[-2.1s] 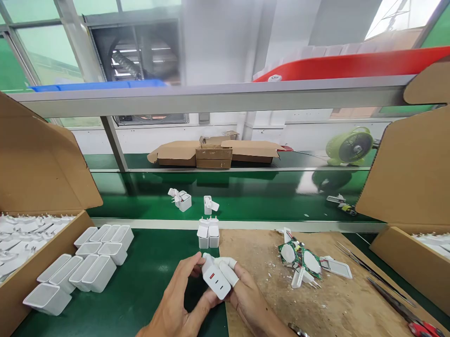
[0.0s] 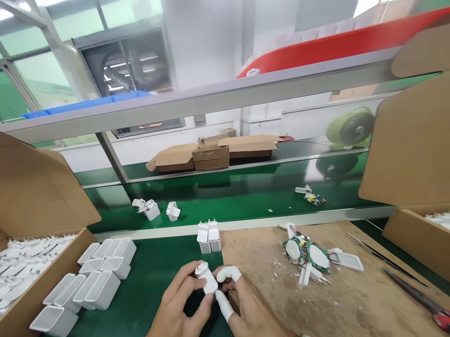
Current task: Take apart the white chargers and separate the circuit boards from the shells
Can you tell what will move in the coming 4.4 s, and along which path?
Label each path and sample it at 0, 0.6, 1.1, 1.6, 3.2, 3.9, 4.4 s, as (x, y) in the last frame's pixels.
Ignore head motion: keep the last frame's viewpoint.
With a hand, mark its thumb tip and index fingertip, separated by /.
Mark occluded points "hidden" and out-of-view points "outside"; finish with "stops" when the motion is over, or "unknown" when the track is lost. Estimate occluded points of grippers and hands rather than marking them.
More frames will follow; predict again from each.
white charger with plug cap: (207, 279) (188, 246) (194, 235) stops
white charger shell: (54, 321) (54, 321) (54, 321) (55, 316) hidden (202, 294) (202, 294)
green circuit board with wired plug cap: (314, 199) (314, 199) (314, 199) (314, 199) hidden hidden (259, 284)
left hand: (203, 291)/(205, 285) (191, 251)/(188, 243) (181, 256)/(180, 239) (60, 300)/(49, 296) unknown
right hand: (219, 298)/(214, 282) (235, 269)/(227, 244) (236, 269)/(224, 254) (231, 269)/(220, 259) unknown

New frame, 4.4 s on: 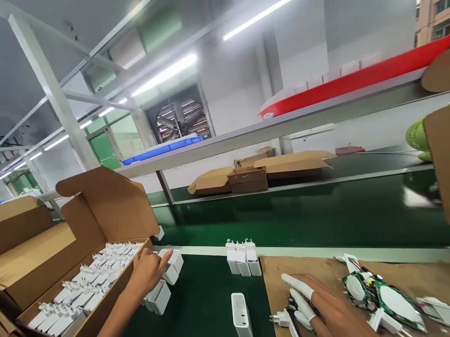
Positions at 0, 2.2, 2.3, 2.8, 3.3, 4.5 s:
green circuit board with wired plug cap: (298, 311) hidden (297, 308) (300, 310) (301, 312) (304, 322)
white charger shell: (175, 261) (175, 261) (175, 261) (191, 261) (181, 255) (177, 268)
left hand: (171, 250)/(163, 274) (176, 275)/(171, 283) (177, 271)/(171, 277) (194, 256)/(189, 263) (189, 258)/(184, 253) outside/(248, 289)

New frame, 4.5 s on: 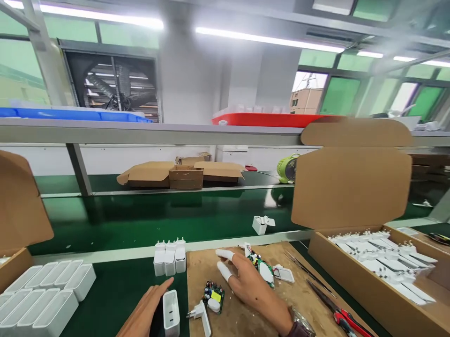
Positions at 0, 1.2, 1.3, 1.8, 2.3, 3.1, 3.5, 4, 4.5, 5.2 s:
white charger shell: (171, 313) (171, 313) (164, 301) (160, 301) (161, 304) (163, 309) (161, 311) (152, 313) (156, 307) (157, 306)
green circuit board with wired plug cap: (214, 297) (189, 284) (181, 292) (173, 300) (172, 302) (173, 309) (167, 296) (161, 299) (163, 297) (159, 297)
left hand: outside/(171, 280) (165, 332)/(164, 274) (164, 325)/(162, 271) (160, 315)/(160, 271) (162, 318)/(161, 272) (164, 334)/(166, 275) (164, 303)/(168, 273) (145, 286)/(156, 259) (137, 279)/(146, 260) (146, 289)/(155, 292)
right hand: (222, 269)/(214, 260) (207, 295)/(194, 269) (202, 300)/(189, 269) (198, 313)/(181, 287) (196, 308)/(180, 283) (182, 333)/(177, 285) (184, 314)/(166, 300) (182, 306)/(160, 302) (181, 310)/(155, 302) (174, 319)/(161, 313)

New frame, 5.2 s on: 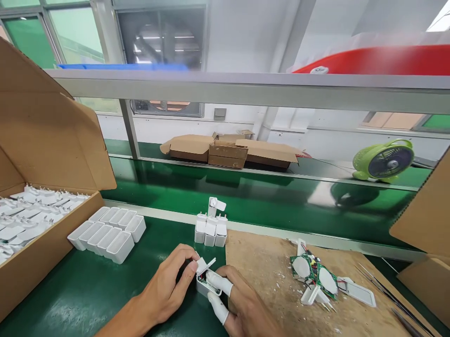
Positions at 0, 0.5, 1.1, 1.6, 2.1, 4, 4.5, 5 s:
white charger shell: (206, 284) (216, 287) (215, 280) (214, 280) (181, 237) hidden hidden (189, 234)
green circuit board with wired plug cap: (205, 272) (209, 273) (215, 273) (214, 275) (182, 231) hidden hidden hidden
white charger shell: (120, 247) (120, 247) (120, 247) (120, 247) (120, 247) hidden hidden (201, 291)
green circuit board with wired plug cap: (302, 268) (302, 268) (302, 268) (302, 268) (302, 268) hidden hidden (246, 287)
left hand: (193, 261)/(200, 265) (215, 303)/(206, 251) (217, 312)/(219, 265) (218, 314)/(220, 271) (180, 242)/(185, 230) unknown
right hand: (216, 296)/(204, 286) (228, 276)/(212, 275) (218, 288)/(223, 268) (219, 296)/(219, 272) (227, 287)/(221, 270) unknown

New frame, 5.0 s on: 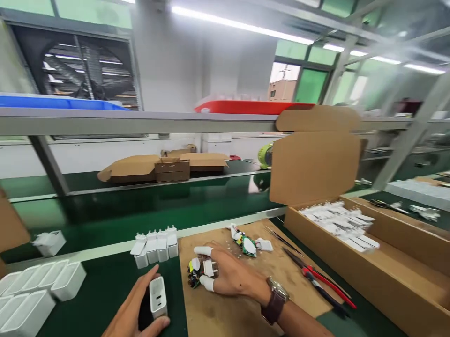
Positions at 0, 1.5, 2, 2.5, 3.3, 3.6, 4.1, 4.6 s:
white charger shell: (158, 298) hidden hidden hidden (158, 288) stops
green circuit board with wired plug cap: (195, 271) hidden hidden (174, 280) (169, 285) stops

